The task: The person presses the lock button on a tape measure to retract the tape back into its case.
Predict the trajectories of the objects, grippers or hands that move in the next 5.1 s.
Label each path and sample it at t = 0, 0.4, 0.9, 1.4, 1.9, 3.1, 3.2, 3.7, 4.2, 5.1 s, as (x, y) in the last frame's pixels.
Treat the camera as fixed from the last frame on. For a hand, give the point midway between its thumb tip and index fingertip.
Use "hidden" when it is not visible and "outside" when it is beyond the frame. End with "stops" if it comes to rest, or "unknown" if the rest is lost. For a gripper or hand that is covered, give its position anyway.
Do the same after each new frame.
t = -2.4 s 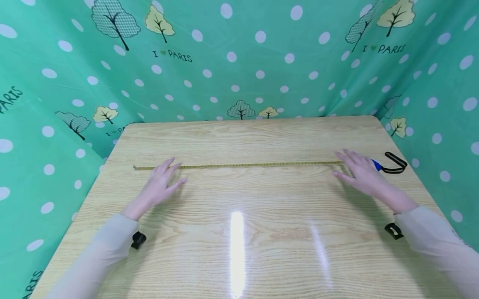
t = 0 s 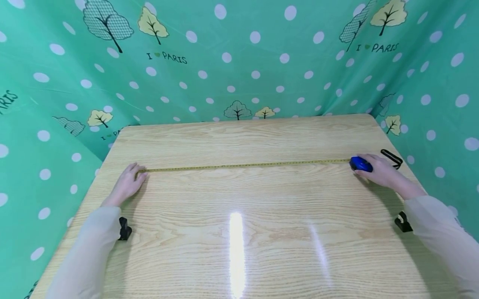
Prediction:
blue tape measure: (362, 164) (361, 164) (361, 164) (369, 158) (374, 159) (375, 163) (375, 164) (373, 166) (374, 169) (376, 175)
left hand: (139, 169) (137, 171) (136, 176) (128, 174) (119, 174) (106, 175) (105, 174) (105, 174) (106, 174) (109, 178)
right hand: (357, 164) (357, 164) (357, 164) (364, 159) (368, 161) (368, 168) (367, 169) (366, 173) (366, 175) (369, 180)

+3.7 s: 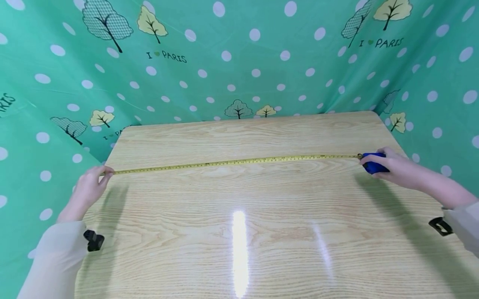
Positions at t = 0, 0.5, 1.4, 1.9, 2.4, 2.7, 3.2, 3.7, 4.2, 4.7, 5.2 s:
blue tape measure: (375, 164) (376, 167) (377, 172) (377, 173) (373, 172) (372, 171) (372, 171) (372, 171) (367, 171) (364, 171) (361, 171)
left hand: (106, 174) (106, 174) (109, 178) (110, 179) (113, 179) (113, 179) (112, 180) (117, 179) (123, 178) (129, 177) (134, 177)
right hand: (369, 172) (370, 174) (373, 179) (373, 181) (367, 176) (367, 173) (367, 172) (366, 172) (361, 172) (358, 172) (355, 172)

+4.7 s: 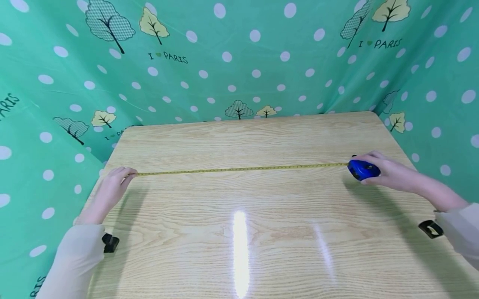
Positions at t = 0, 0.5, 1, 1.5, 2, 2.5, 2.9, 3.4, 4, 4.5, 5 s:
blue tape measure: (363, 169) (360, 170) (358, 170) (356, 170) (353, 170) (348, 170) (343, 170) (336, 170) (333, 171) (331, 171) (326, 171)
left hand: (131, 177) (135, 177) (139, 176) (144, 176) (149, 176) (156, 176) (164, 174) (173, 172) (178, 173) (183, 172) (189, 173)
right hand: (357, 171) (354, 171) (352, 172) (350, 172) (347, 172) (342, 172) (337, 172) (330, 172) (327, 172) (325, 173) (320, 173)

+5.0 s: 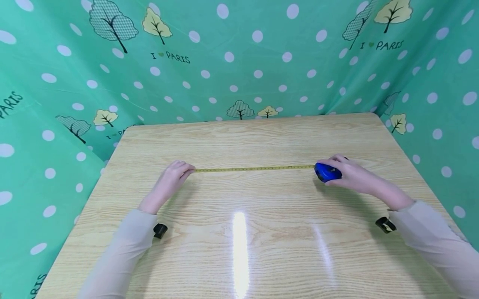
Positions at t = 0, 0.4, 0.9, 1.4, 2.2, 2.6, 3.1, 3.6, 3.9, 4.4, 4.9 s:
blue tape measure: (328, 172) (318, 172) (312, 172) (310, 172) (305, 173) (302, 173) (298, 174) (295, 175) (293, 175) (290, 175) (287, 175)
left hand: (191, 172) (203, 171) (211, 171) (214, 171) (220, 172) (222, 173) (227, 174) (230, 175) (233, 175) (236, 175) (241, 173)
right hand: (321, 173) (311, 173) (306, 173) (303, 173) (299, 174) (295, 174) (291, 175) (288, 176) (286, 177) (282, 177) (280, 176)

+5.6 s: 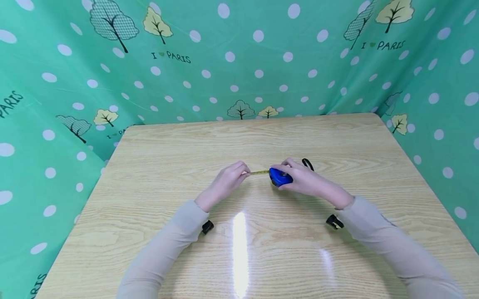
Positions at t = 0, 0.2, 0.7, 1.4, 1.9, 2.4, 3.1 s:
left hand: (247, 175) (248, 175) (252, 176) (246, 174) (237, 177) (230, 179) (222, 181)
right hand: (273, 178) (271, 179) (269, 180) (277, 178) (282, 178) (282, 180) (280, 182)

